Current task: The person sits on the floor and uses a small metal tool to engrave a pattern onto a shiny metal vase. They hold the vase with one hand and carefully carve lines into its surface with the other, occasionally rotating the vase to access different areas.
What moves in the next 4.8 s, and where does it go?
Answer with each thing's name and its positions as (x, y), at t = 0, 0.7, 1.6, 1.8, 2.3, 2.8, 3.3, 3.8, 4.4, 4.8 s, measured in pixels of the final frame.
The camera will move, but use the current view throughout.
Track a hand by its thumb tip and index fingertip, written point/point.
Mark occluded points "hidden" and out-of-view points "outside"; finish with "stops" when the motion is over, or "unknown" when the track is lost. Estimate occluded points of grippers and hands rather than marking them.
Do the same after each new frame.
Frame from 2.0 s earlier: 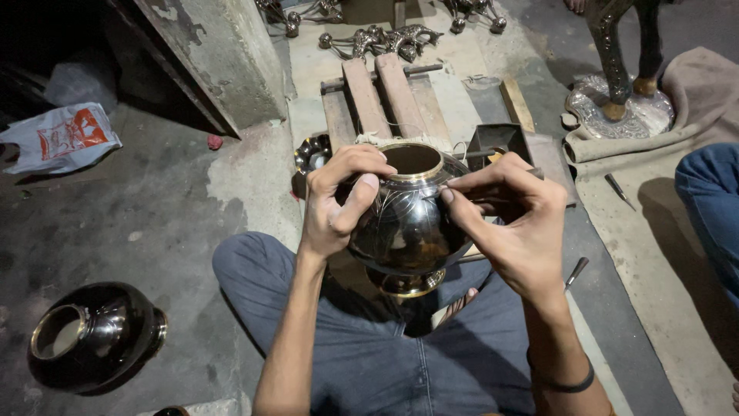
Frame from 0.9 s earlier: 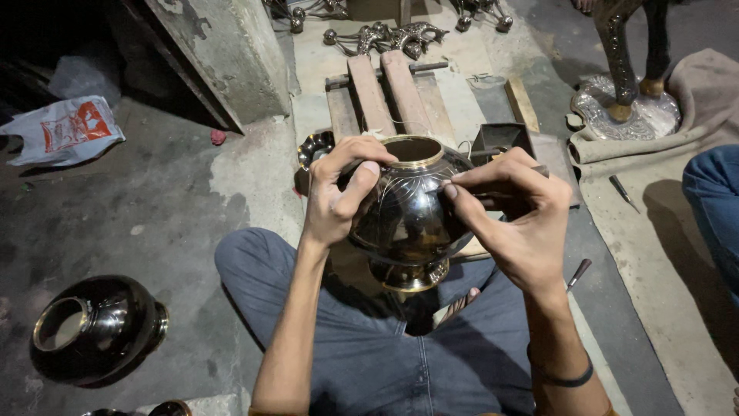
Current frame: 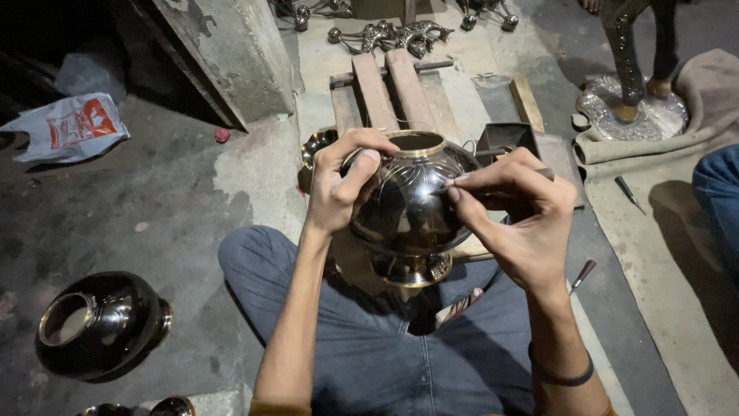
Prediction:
shiny black metal vase with brass rim: (413, 206) (416, 204) (430, 194) (434, 194) (432, 194) (436, 194) (436, 188) (438, 180) (438, 178) (437, 174)
small metal engraving tool: (497, 183) (497, 180) (505, 171) (512, 170) (510, 175) (510, 178) (512, 168) (511, 157) stops
left hand: (372, 158)/(389, 152) (374, 153)/(391, 147) (387, 135)/(405, 134) (396, 158)/(414, 135) (409, 166)/(422, 135) (410, 164)/(423, 132) (407, 147)/(419, 123) (402, 133)/(418, 114) (404, 133)/(420, 111) (403, 121)/(421, 106)
right hand: (454, 192)/(461, 177) (457, 186)/(467, 172) (468, 174)/(477, 165) (475, 174)/(485, 166) (470, 182)/(479, 172) (474, 185)/(483, 173) (472, 173)/(483, 164) (471, 161)/(481, 153) stops

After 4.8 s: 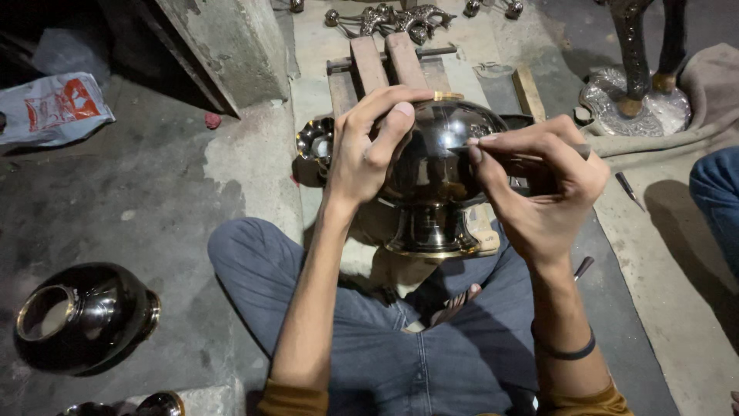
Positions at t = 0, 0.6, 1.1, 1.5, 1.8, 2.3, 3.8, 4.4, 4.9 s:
shiny black metal vase with brass rim: (440, 168) (441, 162) (441, 157) (441, 153) (442, 149) (442, 147) (438, 136) (438, 150) (432, 189)
small metal engraving tool: (520, 149) (517, 151) (516, 157) (515, 145) (513, 153) (512, 157) (505, 163) (548, 188) (551, 246)
left hand: (405, 111)/(425, 95) (402, 102)/(422, 95) (401, 92)/(426, 81) (399, 86)/(426, 81) (398, 81)/(424, 78) (399, 80)/(426, 75) (393, 66)/(419, 68) (391, 79)/(419, 79) (380, 137)/(406, 123)
right hand: (478, 152)/(490, 143) (475, 152)/(487, 146) (476, 156)/(486, 146) (476, 147)/(486, 137) (475, 151)/(485, 143) (470, 152)/(481, 142) (467, 158)/(476, 150) (524, 185)/(537, 180) (560, 231)/(549, 224)

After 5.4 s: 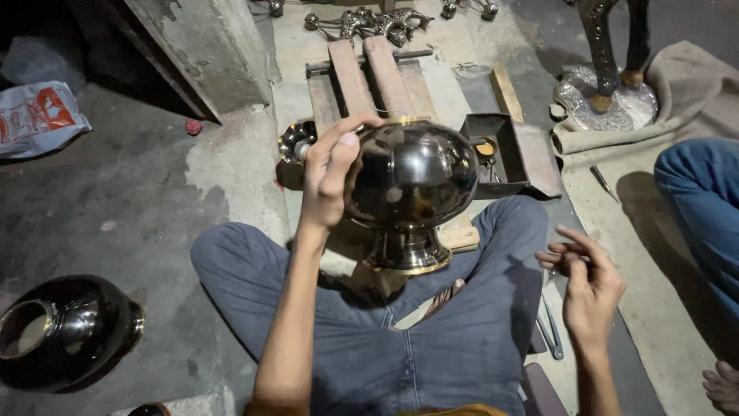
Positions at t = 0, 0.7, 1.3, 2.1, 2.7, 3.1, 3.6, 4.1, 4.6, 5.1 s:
small metal engraving tool: (566, 267) hidden hidden hidden outside stops
purple smartphone: (543, 392) (543, 392) (543, 392) (543, 392) (534, 401) (582, 348) (511, 135) (489, 139) stops
right hand: (573, 253)/(559, 231) outside/(599, 412) outside/(593, 406) (579, 405)/(596, 377) (537, 413)/(545, 384) (604, 371)/(613, 336) (476, 155)/(526, 114) (463, 155)/(502, 132) (461, 164)/(502, 117) (459, 159)/(491, 103)

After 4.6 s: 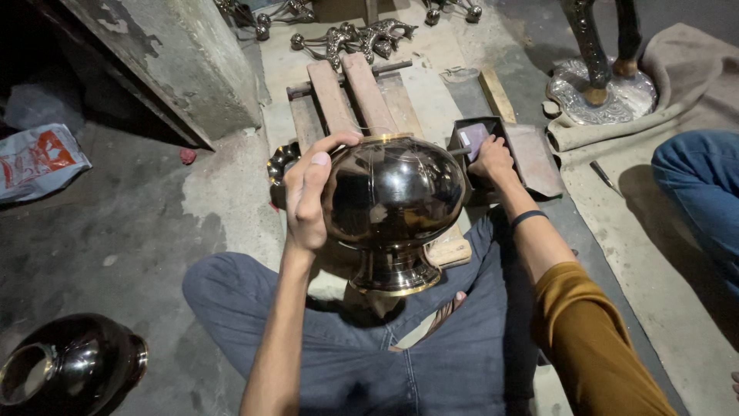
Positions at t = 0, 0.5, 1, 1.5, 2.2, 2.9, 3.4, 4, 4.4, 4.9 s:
shiny black metal vase with brass rim: (394, 205) (394, 204) (395, 203) (400, 199) (398, 198) (399, 198) (400, 200) (400, 203) (418, 198) (413, 195)
small metal engraving tool: outside outside outside outside outside (603, 347) (568, 244) (458, 114) (478, 106) (491, 114)
left hand: (319, 161)/(355, 143) (320, 158)/(354, 143) (322, 161)/(359, 141) (328, 151)/(362, 138) (325, 150)/(358, 135) (325, 151)/(360, 136) (324, 153)/(358, 139) (323, 159)/(356, 143) (365, 166)/(381, 137) (492, 240)/(509, 207)
right hand: (456, 170)/(493, 119) (454, 165)/(481, 106) (562, 181)/(582, 159) (549, 313)/(558, 294) (570, 397)/(569, 364) (567, 404)/(583, 384) (572, 252)/(561, 217) (469, 104)/(445, 98) (482, 93)/(463, 87) (483, 100)/(469, 93)

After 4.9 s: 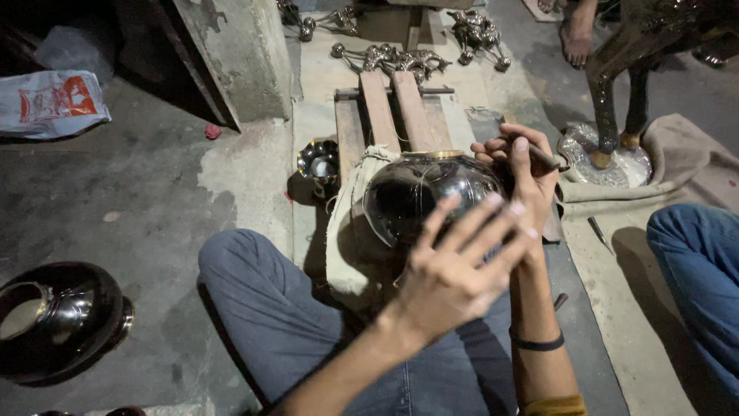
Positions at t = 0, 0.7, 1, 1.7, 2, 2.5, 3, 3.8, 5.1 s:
shiny black metal vase with brass rim: (433, 211) (451, 213) (442, 213) (428, 214) stops
small metal engraving tool: (533, 149) (532, 147) (540, 167) hidden hidden hidden hidden hidden hidden
metal divider compass: hidden hidden hidden (536, 372) (539, 375) (568, 359) (464, 357) (444, 325) hidden
left hand: (510, 263)/(531, 235) (397, 138)/(426, 151) (378, 135)/(416, 140) (374, 150)/(399, 151) (362, 150)/(391, 145) (386, 297)/(398, 285) (447, 358)/(467, 340) (437, 351)/(433, 342) unknown
right hand: (521, 137)/(506, 128) (539, 136)/(518, 129) (553, 160)/(533, 153) (520, 381)/(538, 386) (528, 382)/(546, 380) (555, 349)/(568, 350) (461, 360)/(466, 343) (446, 354)/(451, 349) outside

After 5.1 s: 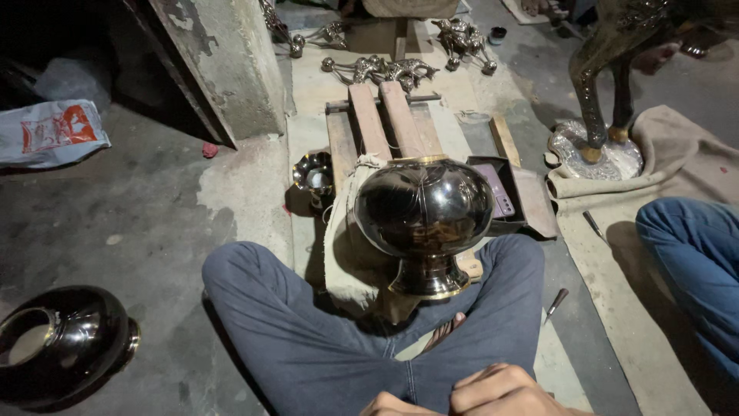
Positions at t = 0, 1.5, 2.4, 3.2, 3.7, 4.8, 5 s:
metal divider compass: hidden (438, 355) (443, 392) (454, 390) (471, 396) (594, 293) (600, 220)
right hand: outside (468, 358)/(459, 333) (465, 407)/(436, 353) (473, 402)/(448, 350) (450, 397)/(441, 376) (557, 312)/(612, 235) (605, 225)/(671, 170)

